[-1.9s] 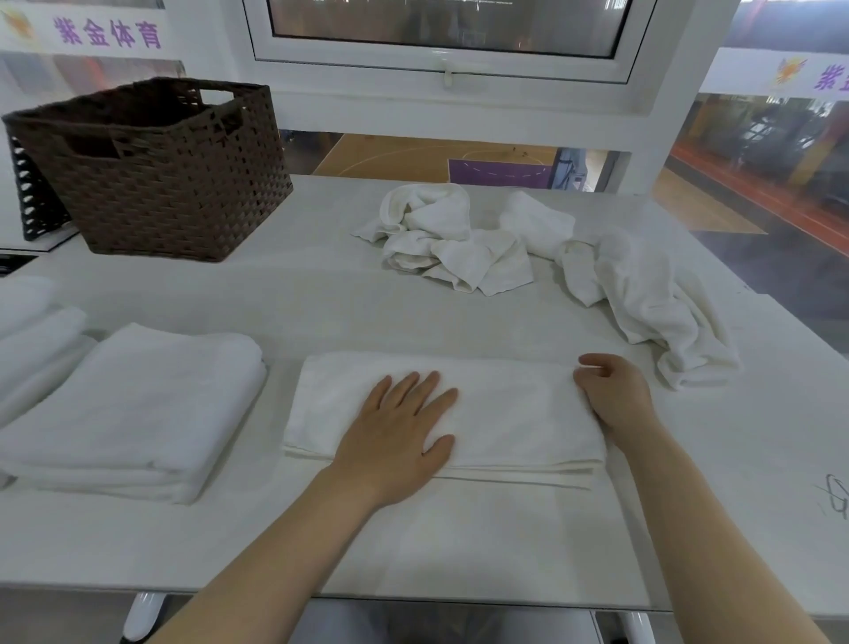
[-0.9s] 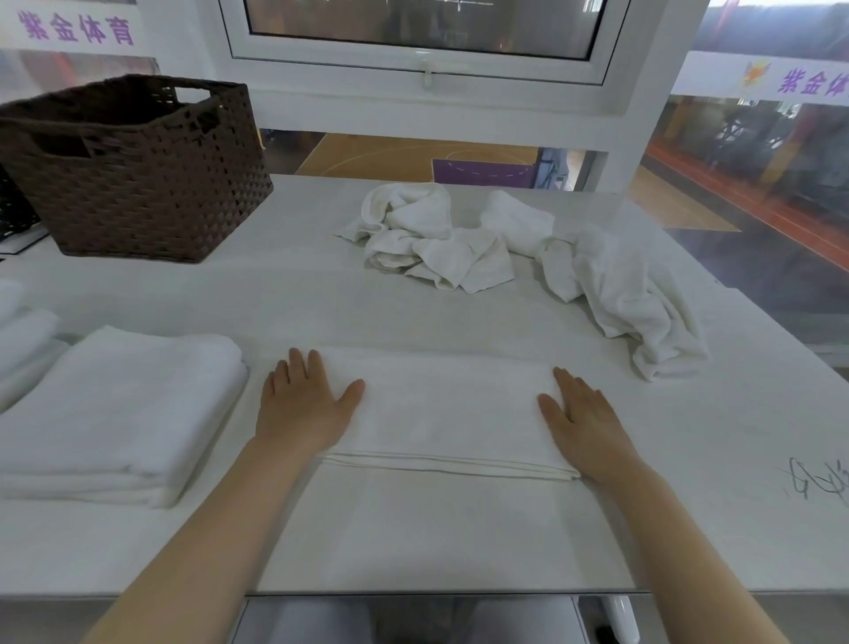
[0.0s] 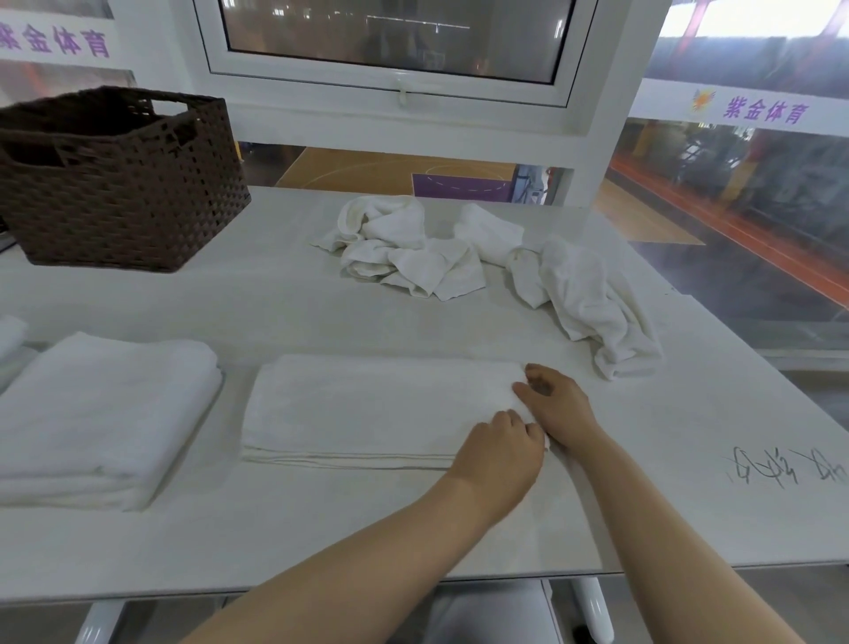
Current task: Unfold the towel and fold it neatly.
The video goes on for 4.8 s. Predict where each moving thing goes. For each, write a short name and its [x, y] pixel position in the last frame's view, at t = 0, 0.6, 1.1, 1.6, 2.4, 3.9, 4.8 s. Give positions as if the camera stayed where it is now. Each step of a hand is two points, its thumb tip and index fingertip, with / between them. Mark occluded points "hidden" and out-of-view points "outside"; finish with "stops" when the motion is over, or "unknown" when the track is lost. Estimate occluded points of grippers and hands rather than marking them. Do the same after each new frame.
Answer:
white towel: [393, 409] [415, 408] [346, 409] [330, 403] [333, 423] [343, 443] [325, 493]
left hand: [500, 498]/[504, 475] [463, 382]/[473, 378] [246, 401]/[245, 368] [249, 448]/[237, 396] [216, 471]/[225, 416] [285, 412]/[269, 373] [292, 459]/[316, 428]
right hand: [516, 386]/[519, 378] [491, 309]/[500, 290] [293, 327]/[286, 303] [249, 355]/[241, 333] [286, 343]/[298, 355] [354, 377]/[362, 386] [353, 451]/[368, 414]

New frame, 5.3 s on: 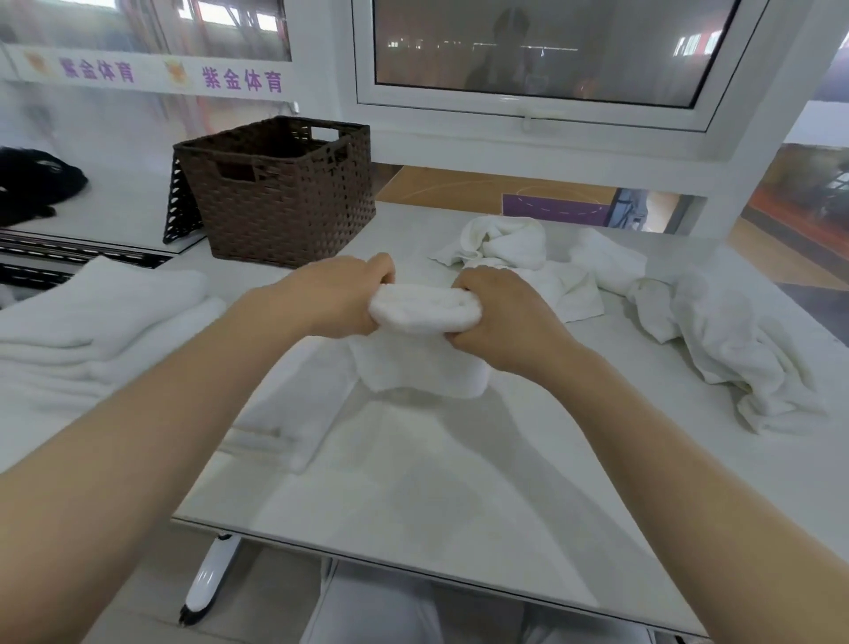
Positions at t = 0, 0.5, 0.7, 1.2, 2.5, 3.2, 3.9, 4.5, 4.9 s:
white towel: [422, 339] [270, 294] [275, 355] [281, 357] [285, 372] stops
white towel with gold embroidery: [743, 348] [743, 348] [743, 348] [743, 348] [743, 348] [743, 348] [703, 321] [626, 285] [580, 278]
left hand: [381, 315]/[386, 288] [177, 328]/[217, 288] [173, 412]/[215, 365] [176, 403]/[236, 356] [424, 342]/[429, 325] [506, 405]/[512, 381] [533, 385]/[538, 363] [517, 351]/[521, 357] [451, 317]/[460, 320]
right hand: [452, 326]/[454, 307] [322, 329]/[296, 319] [306, 406]/[285, 382] [330, 404]/[285, 386] [498, 412]/[504, 380] [728, 436]/[752, 403] [596, 376]/[593, 360] [536, 371]/[516, 349] [590, 368]/[594, 339]

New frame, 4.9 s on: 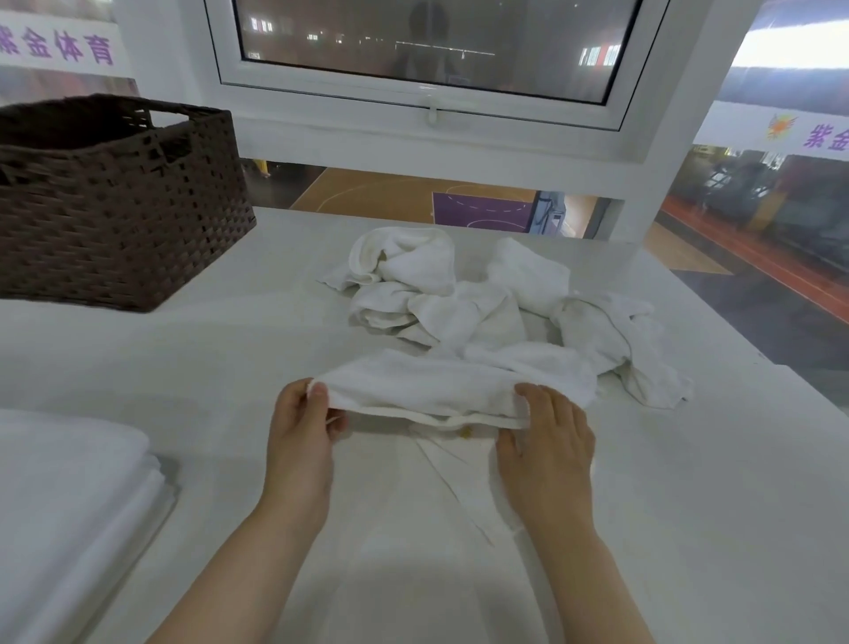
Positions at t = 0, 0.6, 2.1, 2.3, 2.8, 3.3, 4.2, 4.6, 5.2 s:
white towel with gold embroidery: [458, 396] [446, 410] [502, 412] [474, 418] [470, 438] [463, 443] [467, 393] [469, 403] [471, 412]
left hand: [316, 385]/[329, 390] [353, 398]/[341, 373] [437, 448]/[457, 423] [430, 453]/[425, 404] [437, 456]/[422, 404] [377, 433]/[385, 438] [414, 449]/[428, 385] [377, 404]/[374, 411] [408, 425]/[437, 418]
right hand: [512, 438]/[514, 397] [510, 409]/[497, 396] [430, 441]/[442, 414] [465, 407]/[468, 412] [499, 389]/[473, 388] [500, 389]/[479, 376] [480, 418]/[474, 396] [452, 441]/[442, 439] [430, 441]/[422, 443]

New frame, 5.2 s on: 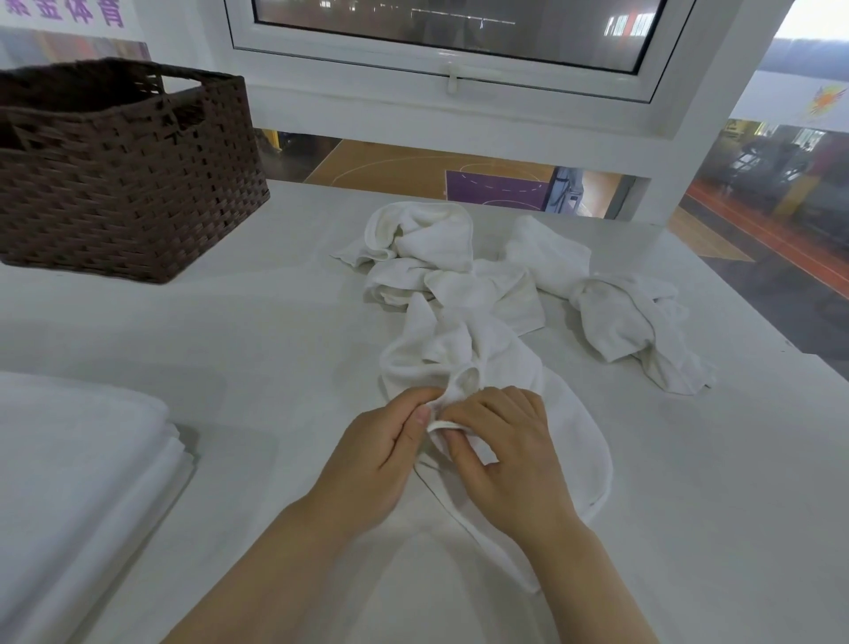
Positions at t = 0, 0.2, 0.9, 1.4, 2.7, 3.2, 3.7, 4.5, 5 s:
white towel with gold embroidery: [491, 392] [491, 389] [485, 419] [487, 416] [474, 429] [488, 441] [497, 361] [475, 318] [485, 441]
left hand: [426, 403]/[455, 397] [448, 427]/[464, 416] [435, 459]/[468, 433] [433, 452]/[462, 432] [412, 455]/[443, 436] [342, 348]/[364, 324] [277, 76]/[306, 85] outside [152, 53]/[188, 125]
right hand: [447, 420]/[439, 422] [445, 427]/[437, 422] [469, 442]/[486, 438] [471, 427]/[502, 442] [505, 423]/[501, 425] [689, 324]/[719, 340] outside outside outside

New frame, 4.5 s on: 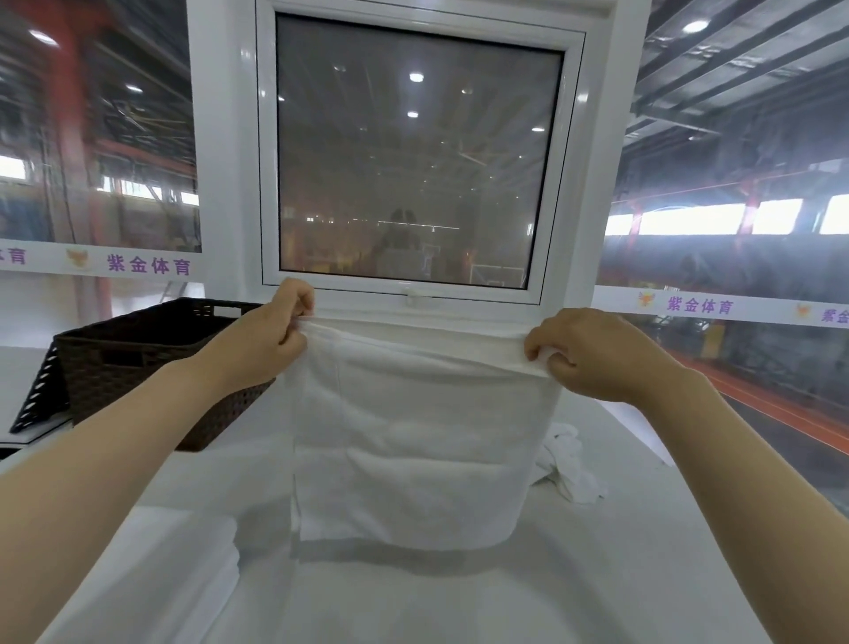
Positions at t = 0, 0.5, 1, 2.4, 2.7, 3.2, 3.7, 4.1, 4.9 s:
white towel with gold embroidery: [414, 438] [420, 486] [419, 484] [426, 526] [420, 559] [424, 565] stops
left hand: [301, 330]/[316, 312] [305, 358]/[320, 381] [313, 352]/[303, 371] [333, 429]/[337, 436] [315, 489]/[321, 495] [318, 588]/[317, 564] [315, 582]/[308, 582] [311, 573]/[315, 563] [390, 560]/[382, 519]
right hand: [549, 349]/[532, 360] [549, 361]/[574, 379] [549, 359]/[565, 365] [531, 445]/[528, 447] [533, 498]/[530, 510] [522, 601]/[516, 603] [526, 640]/[516, 622] [545, 595]/[538, 588] [514, 550]/[509, 519]

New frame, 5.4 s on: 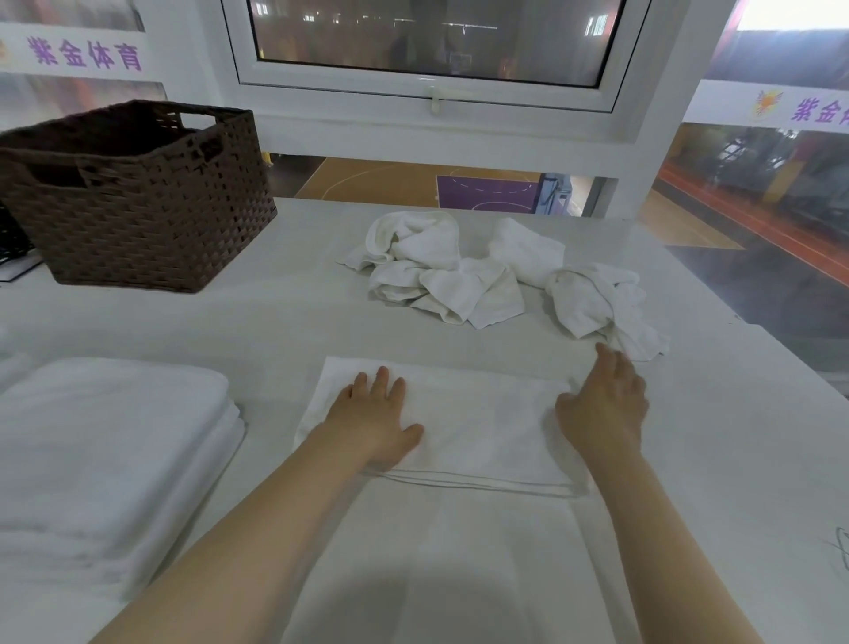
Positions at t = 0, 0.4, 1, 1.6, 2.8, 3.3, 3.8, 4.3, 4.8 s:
white towel with gold embroidery: [448, 425] [441, 418] [449, 443] [450, 502] [427, 491] [351, 493] [360, 499] [383, 502] [386, 509]
left hand: [418, 421]/[396, 373] [422, 403]/[412, 364] [362, 415]/[352, 375] [399, 491]/[404, 447] [524, 488]/[533, 493] [300, 522]/[285, 540] [293, 522]/[277, 515] [297, 509]/[288, 496] [309, 541]/[300, 508]
right hand: [573, 397]/[599, 350] [449, 408]/[460, 372] [539, 430]/[562, 395] [561, 499]/[581, 452] [515, 356]/[522, 342] [294, 391]/[293, 373] [296, 405]/[311, 407] [372, 413]/[406, 414] [386, 424]/[402, 433]

